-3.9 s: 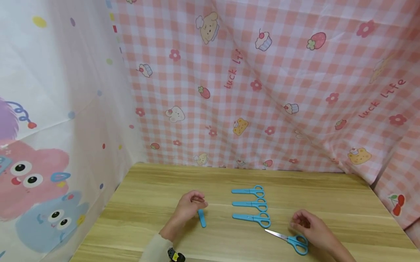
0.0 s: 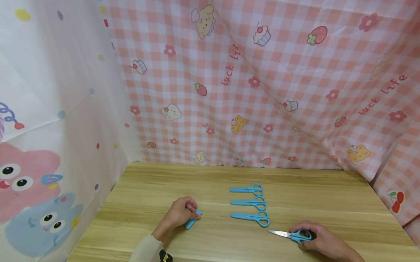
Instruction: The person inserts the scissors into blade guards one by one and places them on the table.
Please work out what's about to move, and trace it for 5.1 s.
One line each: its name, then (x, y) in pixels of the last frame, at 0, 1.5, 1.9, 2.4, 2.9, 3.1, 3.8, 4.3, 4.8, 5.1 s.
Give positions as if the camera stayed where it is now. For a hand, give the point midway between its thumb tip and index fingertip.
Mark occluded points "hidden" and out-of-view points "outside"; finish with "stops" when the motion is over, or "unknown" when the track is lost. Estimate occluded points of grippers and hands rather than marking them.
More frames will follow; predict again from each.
blue-handled scissors: (293, 236) (293, 225) (291, 221) (287, 219) (285, 216) (283, 215) (276, 213) (271, 212) (266, 209) (265, 209)
blue plastic blade guard: (193, 220) (194, 211) (196, 207) (197, 207) (199, 207) (201, 206) (206, 208) (213, 212) (218, 208) (220, 207)
left hand: (198, 209) (199, 199) (201, 199) (201, 200) (204, 201) (205, 200) (210, 201) (217, 208) (221, 204) (224, 203)
right hand: (290, 232) (290, 219) (286, 216) (283, 214) (282, 211) (280, 210) (272, 209) (268, 207) (262, 205) (260, 204)

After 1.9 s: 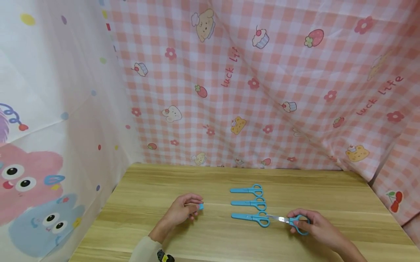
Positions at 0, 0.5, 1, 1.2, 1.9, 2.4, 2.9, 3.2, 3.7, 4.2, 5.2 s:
blue-handled scissors: (291, 221) (287, 218) (285, 216) (283, 214) (276, 213) (271, 211) (267, 209) (265, 208) stops
blue plastic blade guard: (197, 207) (198, 207) (200, 207) (202, 206) (207, 208) (213, 212) (218, 208) (220, 207) (223, 207) (225, 207) (228, 208)
left hand: (201, 199) (202, 200) (205, 202) (206, 201) (211, 201) (217, 208) (221, 204) (224, 203) (227, 202) (228, 202) (233, 204)
right hand: (286, 216) (283, 213) (282, 211) (280, 210) (272, 209) (268, 207) (262, 204) (260, 204) stops

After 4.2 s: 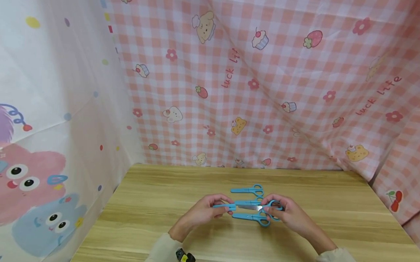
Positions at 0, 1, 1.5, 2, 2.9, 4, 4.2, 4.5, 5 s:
blue-handled scissors: (263, 208) (262, 209) (260, 209) (259, 208) (256, 210) stops
blue plastic blade guard: (225, 207) (228, 207) (229, 208) (231, 207) (232, 209) stops
left hand: (229, 202) (233, 203) (233, 203) (235, 203) (236, 205) stops
right hand: (259, 204) (258, 204) (255, 204) (255, 204) (252, 205) stops

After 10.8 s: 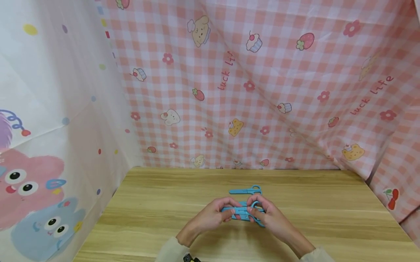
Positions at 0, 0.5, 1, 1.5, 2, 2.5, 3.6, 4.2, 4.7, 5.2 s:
blue-handled scissors: (249, 210) (250, 210) (251, 211) (253, 211) (254, 212) (255, 214) (257, 221) (258, 228) (258, 231) (258, 233)
blue plastic blade guard: (236, 210) (236, 210) (238, 211) (239, 211) (241, 213) (242, 214) (244, 221) (245, 227) (246, 230) (246, 232)
left hand: (237, 206) (237, 206) (237, 206) (238, 207) (238, 209) (237, 210) (235, 215) (235, 219) (235, 222) (235, 224)
right hand: (244, 203) (245, 203) (246, 202) (248, 203) (250, 205) (252, 206) (257, 212) (258, 218) (258, 221) (259, 222)

